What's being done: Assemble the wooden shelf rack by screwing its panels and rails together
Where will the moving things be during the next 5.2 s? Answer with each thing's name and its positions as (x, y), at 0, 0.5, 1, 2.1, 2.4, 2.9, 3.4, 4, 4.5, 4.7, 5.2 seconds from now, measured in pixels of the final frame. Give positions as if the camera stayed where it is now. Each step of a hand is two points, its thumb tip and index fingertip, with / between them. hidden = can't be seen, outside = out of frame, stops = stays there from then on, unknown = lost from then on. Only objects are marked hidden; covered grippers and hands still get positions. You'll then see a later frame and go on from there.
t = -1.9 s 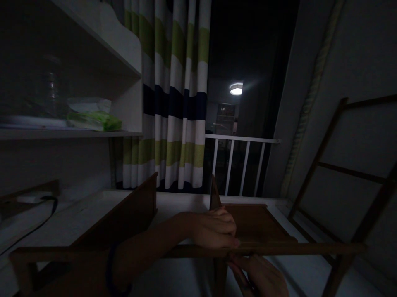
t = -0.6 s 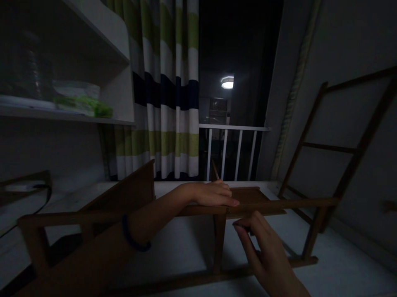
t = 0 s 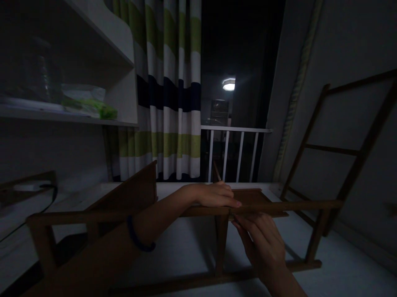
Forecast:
metal hex key: hidden hidden hidden hidden hidden hidden (231, 225) (230, 230) (222, 224) (222, 217) (235, 209)
right hand: (237, 225)/(235, 221) (237, 229)/(234, 224) (237, 229)/(233, 224) (235, 229)/(230, 227) (235, 228)/(229, 228) (235, 228)/(230, 232) (231, 227)/(230, 229) (230, 233)/(230, 232) (230, 231)/(226, 225) (229, 225)/(226, 223) (240, 215)/(247, 196)

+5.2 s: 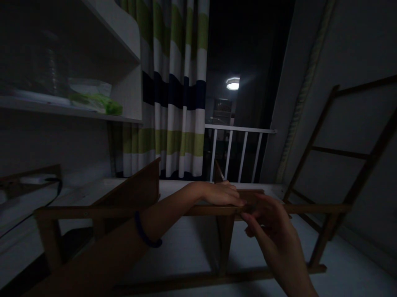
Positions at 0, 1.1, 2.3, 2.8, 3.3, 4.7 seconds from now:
metal hex key: (243, 210) (244, 225) (250, 209) (247, 221) (240, 224) (240, 207)
right hand: (248, 216)/(256, 197) (245, 239)/(243, 235) (248, 207)/(250, 206) (251, 220)/(249, 218) (247, 239)/(238, 234) (243, 202)/(241, 206)

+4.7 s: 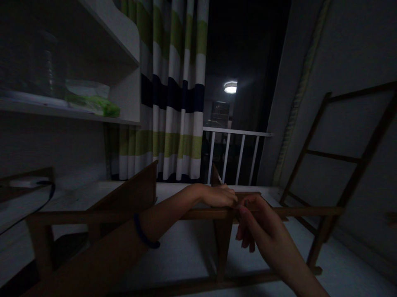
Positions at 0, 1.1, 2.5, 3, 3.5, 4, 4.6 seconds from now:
metal hex key: (238, 210) (238, 226) (241, 221) (236, 228) (233, 225) (228, 215) (239, 225)
right hand: (241, 206)/(240, 209) (243, 239)/(240, 237) (249, 228)/(244, 223) (229, 246)/(228, 237) (221, 247)/(224, 239) (228, 234)/(222, 224) (245, 233)/(242, 219)

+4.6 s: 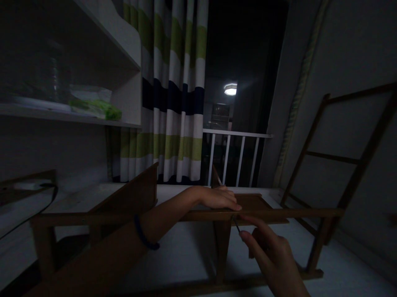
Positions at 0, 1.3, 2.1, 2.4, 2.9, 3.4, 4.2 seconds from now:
metal hex key: (238, 227) (239, 224) (224, 221) (231, 215) (235, 218) (238, 221) (233, 222)
right hand: (243, 234)/(241, 221) (247, 246)/(244, 225) (231, 258)/(226, 237) (234, 239)/(229, 213) (245, 228)/(241, 211) (243, 226)/(249, 221) (241, 229)/(241, 230)

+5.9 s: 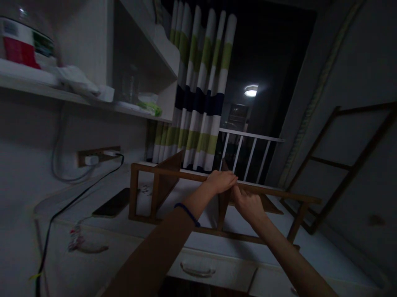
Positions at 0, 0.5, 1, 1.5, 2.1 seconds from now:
left hand: (237, 179)/(233, 181) (231, 204)/(237, 194) (212, 232)/(213, 228) (212, 230)/(215, 230) (213, 232)/(214, 233)
right hand: (238, 194)/(234, 195) (237, 222)/(238, 227) (224, 232)/(221, 233) stops

